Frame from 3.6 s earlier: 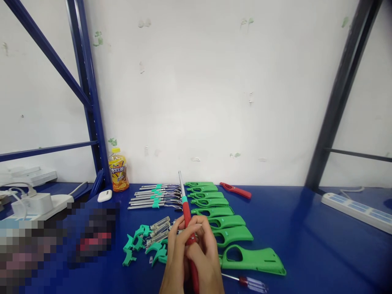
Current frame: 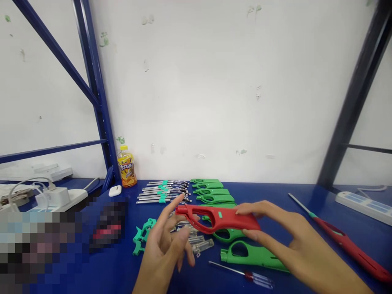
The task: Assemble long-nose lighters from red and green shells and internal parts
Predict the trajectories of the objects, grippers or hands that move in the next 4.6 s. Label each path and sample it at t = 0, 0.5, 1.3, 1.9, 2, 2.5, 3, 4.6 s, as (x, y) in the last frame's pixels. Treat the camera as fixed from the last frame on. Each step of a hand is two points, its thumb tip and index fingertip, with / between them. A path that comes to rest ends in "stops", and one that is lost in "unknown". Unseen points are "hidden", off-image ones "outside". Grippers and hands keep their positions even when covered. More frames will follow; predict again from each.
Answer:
red shell cover half: (219, 217) (220, 218) (267, 181) (275, 200) (280, 204) (278, 221) (275, 221) (273, 221)
red shell base half: (219, 220) (219, 221) (210, 235) (210, 238) (214, 239) (234, 293) (218, 289) (214, 282)
left hand: (188, 220)/(181, 198) (182, 216)/(186, 207) (180, 213)/(186, 209) (180, 216)/(186, 216) (185, 221)/(189, 221) (206, 270)/(203, 276) (184, 256)/(183, 268) (161, 204)/(166, 202)
right hand: (243, 227)/(235, 214) (246, 227)/(241, 219) (287, 193)/(287, 187) (299, 195)/(297, 200) (300, 198)/(298, 204) (290, 213)/(288, 220) (283, 212)/(280, 213) (268, 238)/(254, 228)

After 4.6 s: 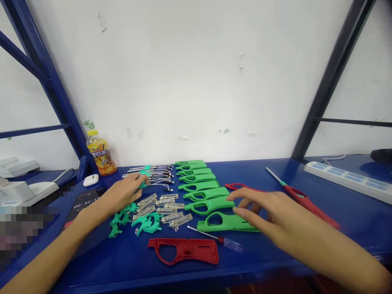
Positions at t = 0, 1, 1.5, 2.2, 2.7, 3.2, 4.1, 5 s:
red shell base half: (185, 251) (183, 248) (180, 252) (179, 255) (178, 259) stops
metal nozzle tube with teal collar and wires: (145, 179) (132, 240) (136, 245) (135, 247) (135, 251) (137, 256) (137, 258) (139, 255)
left hand: (141, 189)/(147, 186) (133, 245)/(141, 234) (131, 249)/(146, 239) (133, 255)/(145, 247) unknown
right hand: (237, 207)/(226, 201) (189, 245)/(180, 223) (192, 258)/(177, 254) (188, 257)/(180, 247) (187, 256)/(181, 255) (188, 261)/(183, 262) stops

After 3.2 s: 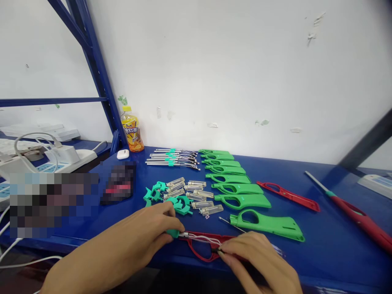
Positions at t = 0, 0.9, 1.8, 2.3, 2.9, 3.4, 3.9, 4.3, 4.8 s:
right hand: (226, 253)/(224, 253) (226, 254)/(221, 254) (227, 253)/(221, 252) (228, 253)/(225, 245) (228, 253)/(225, 253) stops

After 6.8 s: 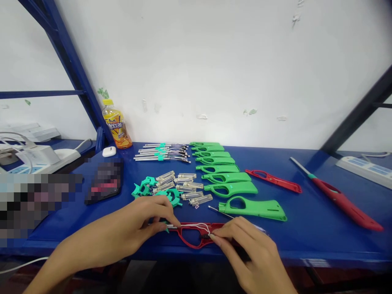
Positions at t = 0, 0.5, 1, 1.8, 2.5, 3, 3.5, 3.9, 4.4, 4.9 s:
teal plastic trigger: (172, 198) (173, 199) (174, 203) (188, 216) (198, 234) (201, 235) (201, 233) stops
left hand: (166, 222)/(179, 226) (171, 204)/(170, 206) (170, 202)/(172, 207) (184, 210)/(193, 203) (189, 229)/(196, 234) (193, 228)/(199, 231) (187, 225)/(203, 234) (181, 222)/(207, 228) (181, 220)/(206, 229) (182, 221)/(204, 230)
right hand: (218, 234)/(215, 243) (218, 234)/(215, 241) (216, 234)/(215, 241) (219, 232)/(212, 235) (221, 229)/(214, 230) (220, 231)/(213, 235) stops

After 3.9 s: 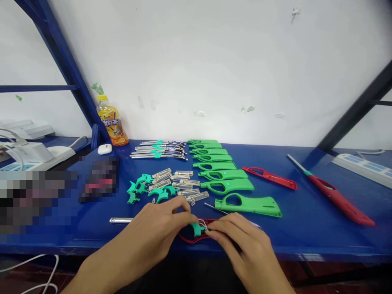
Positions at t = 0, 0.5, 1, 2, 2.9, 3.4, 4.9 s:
left hand: (176, 218)/(202, 224) (176, 217)/(201, 225) (177, 218)/(199, 227) (169, 220)/(176, 219) (171, 216)/(176, 226) (171, 217)/(174, 227) (181, 219)/(194, 225)

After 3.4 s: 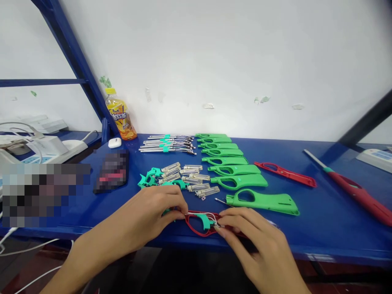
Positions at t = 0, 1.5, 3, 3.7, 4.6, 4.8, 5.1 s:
left hand: (182, 211)/(186, 221) (191, 214)/(204, 219) (193, 212)/(195, 223) (191, 214)/(197, 223) (202, 218)/(208, 218) (183, 196)/(198, 193) (159, 173)/(173, 176)
right hand: (222, 226)/(217, 226) (223, 225)/(219, 230) (221, 225)/(221, 234) (221, 228)/(215, 230) (229, 234)/(218, 232) (253, 228)/(238, 232) (253, 223)/(239, 228)

